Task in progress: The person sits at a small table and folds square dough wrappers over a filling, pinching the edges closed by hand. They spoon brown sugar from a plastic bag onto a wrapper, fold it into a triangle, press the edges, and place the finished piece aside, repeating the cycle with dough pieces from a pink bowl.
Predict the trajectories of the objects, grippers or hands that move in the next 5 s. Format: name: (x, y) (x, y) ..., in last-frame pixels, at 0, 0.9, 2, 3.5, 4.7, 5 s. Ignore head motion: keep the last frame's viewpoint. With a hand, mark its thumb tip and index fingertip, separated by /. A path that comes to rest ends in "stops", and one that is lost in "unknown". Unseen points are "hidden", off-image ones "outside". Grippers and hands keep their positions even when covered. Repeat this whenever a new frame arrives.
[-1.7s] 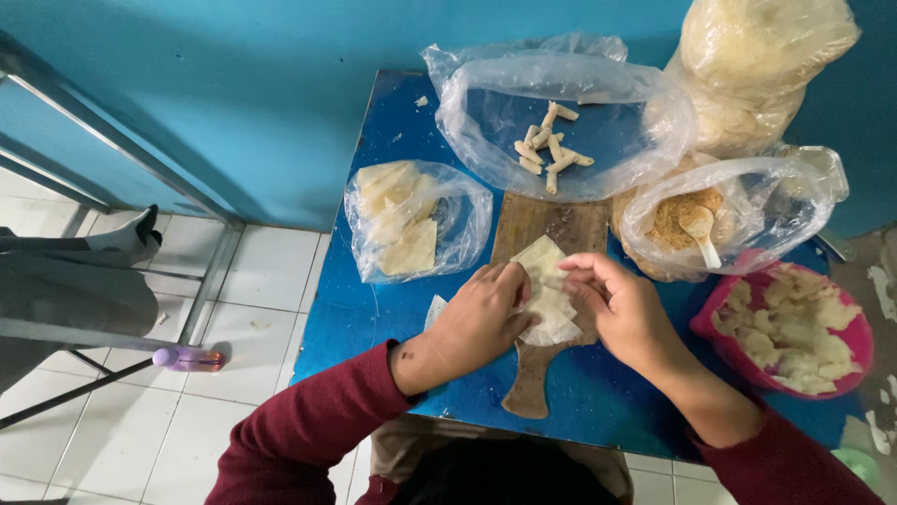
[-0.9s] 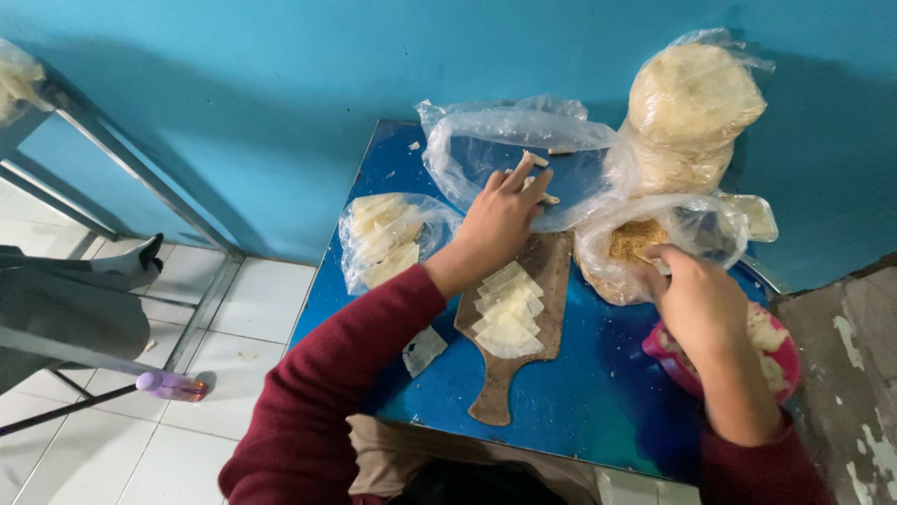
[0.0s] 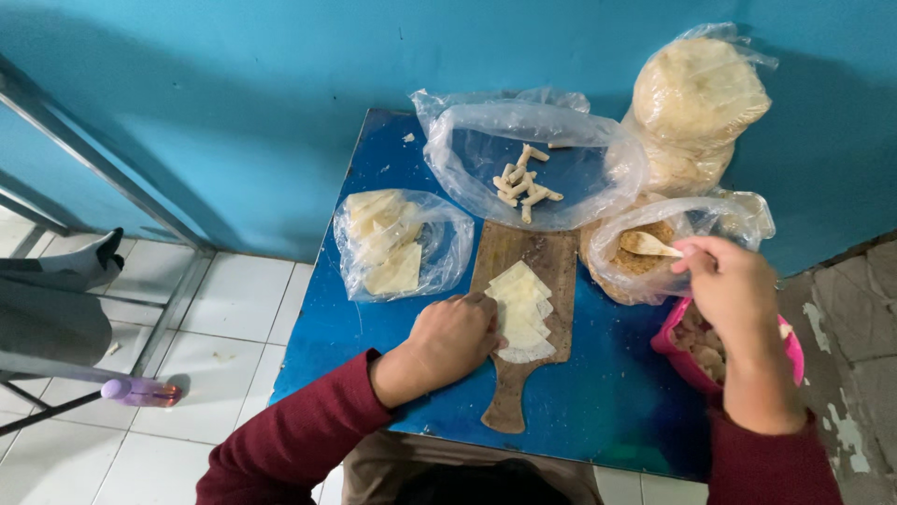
white plastic spoon: (659, 248) (557, 332) (727, 278) (662, 264) stops
left hand: (503, 345)/(487, 329) (501, 348)/(490, 335) (503, 322)/(501, 322) (519, 351)/(524, 334) (516, 351)/(518, 347) (524, 359)/(520, 344)
right hand: (691, 248)/(681, 240) (599, 332)/(581, 319) (745, 287)/(728, 286) (551, 354)/(554, 342) (544, 353)/(542, 344) (546, 356)/(540, 344)

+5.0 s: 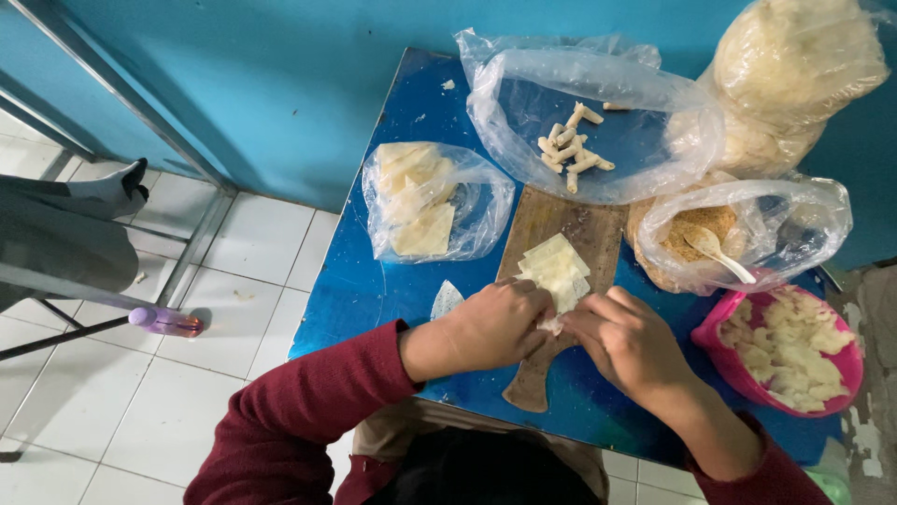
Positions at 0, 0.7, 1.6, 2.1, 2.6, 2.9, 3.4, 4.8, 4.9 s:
square dough wrapper: (555, 323) (558, 318) (554, 300) (559, 295) (553, 304) (550, 296) (552, 287) (591, 251) (591, 238)
left hand: (547, 333)/(544, 317) (548, 321)/(539, 312) (538, 308)/(545, 302) (543, 315)/(540, 304) (537, 308)/(541, 302) (536, 305)/(539, 296) (533, 306)/(540, 295) (580, 250)/(583, 240) (578, 185)/(594, 159)
right hand: (571, 332)/(565, 319) (566, 321)/(570, 316) (563, 309)/(566, 302) (562, 311)/(565, 306) (562, 306)/(565, 299) (565, 300)/(563, 297) (568, 299)/(558, 291) (686, 250)/(719, 220) (703, 252)/(733, 234)

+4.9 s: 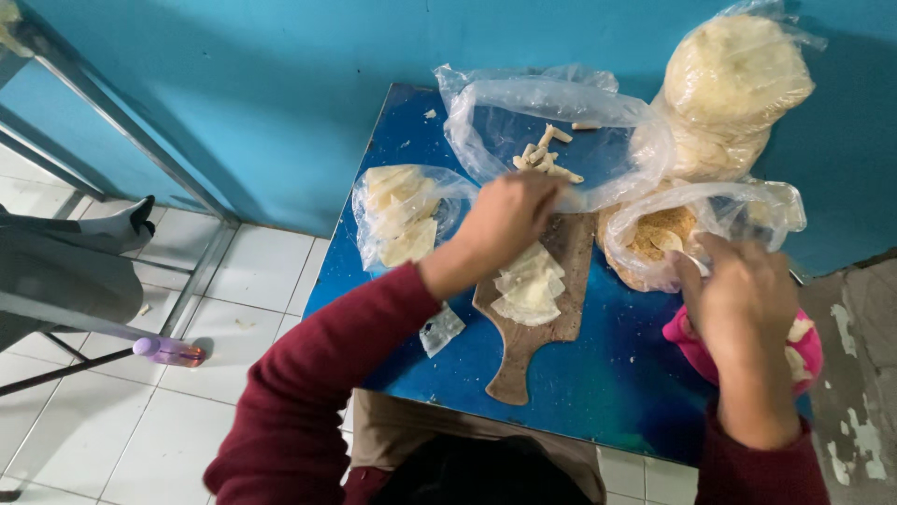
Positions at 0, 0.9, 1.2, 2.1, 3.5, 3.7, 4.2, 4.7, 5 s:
white plastic spoon: (678, 248) (681, 239) (675, 248) (562, 292) (672, 250) stops
square dough wrapper: (564, 248) (556, 145) stops
square dough wrapper: (527, 304) (527, 304) (527, 304) (527, 304) (544, 311) stops
left hand: (550, 200)/(563, 176) (522, 302)/(505, 283) (517, 306)/(500, 287) (510, 311)/(494, 298) (541, 311)/(538, 296) (532, 310)/(539, 297) (532, 310)/(536, 299) (530, 312)/(531, 301) (525, 318)/(531, 310)
right hand: (671, 257)/(697, 239) (696, 242)/(696, 233) (698, 249)/(692, 241) (594, 295)/(584, 283) (560, 320)/(571, 307) (561, 322)/(574, 308) (557, 314)/(570, 297) (553, 318)/(561, 294) (549, 322)/(553, 297)

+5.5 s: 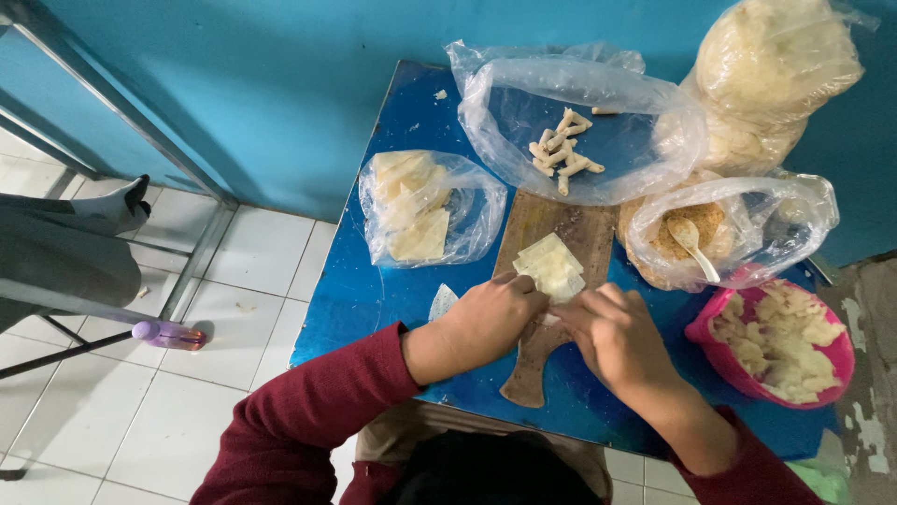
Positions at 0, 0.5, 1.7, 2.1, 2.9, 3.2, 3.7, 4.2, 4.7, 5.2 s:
square dough wrapper: (551, 307) (552, 306) (558, 299) (553, 296) (550, 295) (551, 293) (553, 287) (549, 284) (546, 276) (551, 255)
left hand: (530, 325)/(540, 311) (542, 330)/(538, 310) (540, 313)/(540, 302) (545, 300)/(538, 291) (535, 306)/(536, 294) (542, 295)/(539, 288) (533, 285)/(541, 281) (529, 292)/(535, 280) (531, 286)/(532, 275) (534, 275)/(534, 255)
right hand: (564, 326)/(556, 312) (567, 333)/(559, 310) (562, 319)/(564, 293) (556, 303)/(562, 298) (558, 300)/(557, 292) (559, 296)/(560, 291) (560, 286)/(568, 274) (556, 284)/(557, 280) (561, 279)/(552, 270) (568, 287)/(551, 264)

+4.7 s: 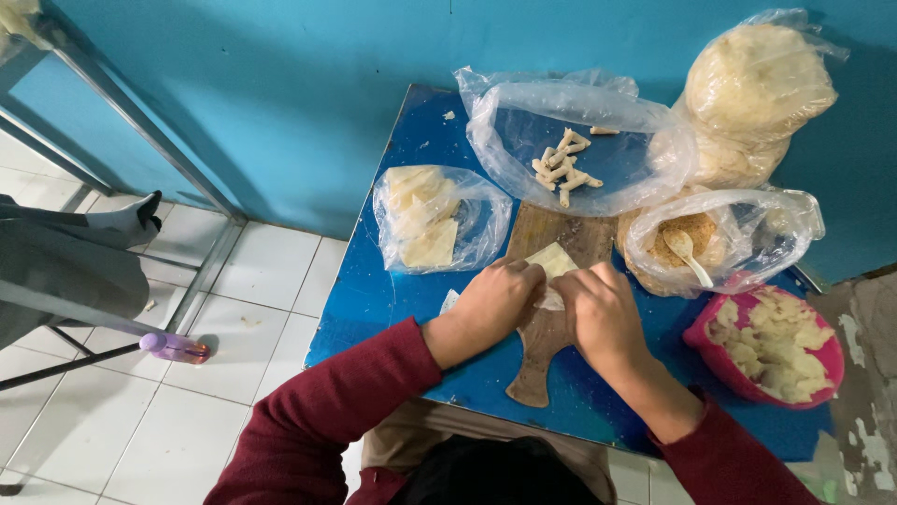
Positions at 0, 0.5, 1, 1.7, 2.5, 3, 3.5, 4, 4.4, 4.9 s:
white plastic spoon: (688, 257) (688, 257) (688, 257) (690, 257) (692, 258) (697, 237) (713, 250) (636, 292) (580, 304) (583, 308)
square dough wrapper: (548, 288) (552, 267) (551, 254) (588, 231) (611, 127) stops
left hand: (533, 298)/(534, 288) (537, 287)/(537, 267) (544, 290)/(530, 259) (547, 290)/(535, 254) (545, 272)/(538, 261) (543, 274)/(545, 254) (545, 279)/(546, 257) (524, 290)/(528, 285) (528, 298)/(522, 287) (523, 300)/(520, 296)
right hand: (562, 290)/(554, 282) (569, 298)/(552, 276) (565, 291)/(557, 264) (596, 230)/(601, 217) (694, 282)/(711, 265) (717, 241)/(713, 235) (762, 256)/(750, 250) (683, 300)/(671, 288) (622, 314)/(615, 302) (627, 333)/(614, 317)

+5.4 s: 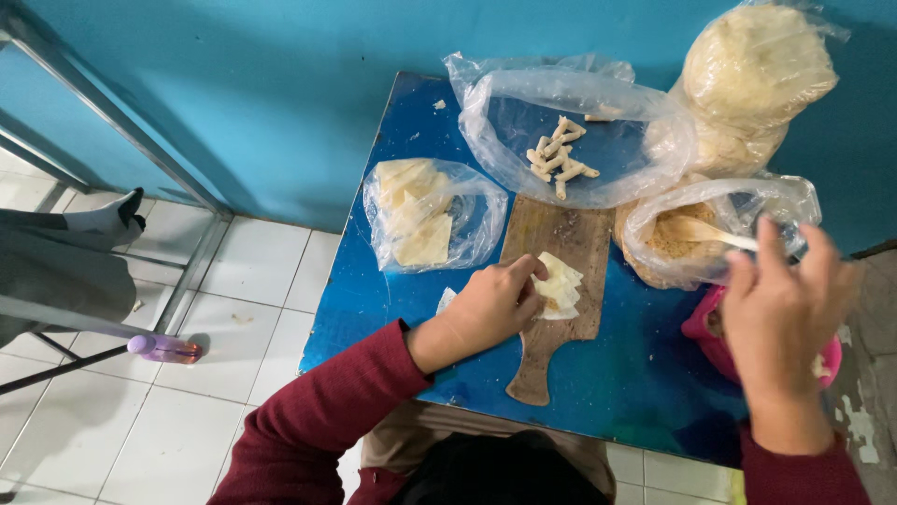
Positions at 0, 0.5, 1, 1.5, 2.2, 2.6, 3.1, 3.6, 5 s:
left hand: (536, 297)/(540, 276) (530, 300)/(543, 281) (530, 311)/(535, 289) (532, 311)/(536, 296) (537, 306)/(533, 300) (535, 292)/(532, 288) stops
right hand: (745, 251)/(761, 231) (563, 316)/(576, 307) (566, 306)/(566, 296) (552, 304)/(550, 296) (557, 307)/(557, 303) (550, 295)/(556, 289) stops

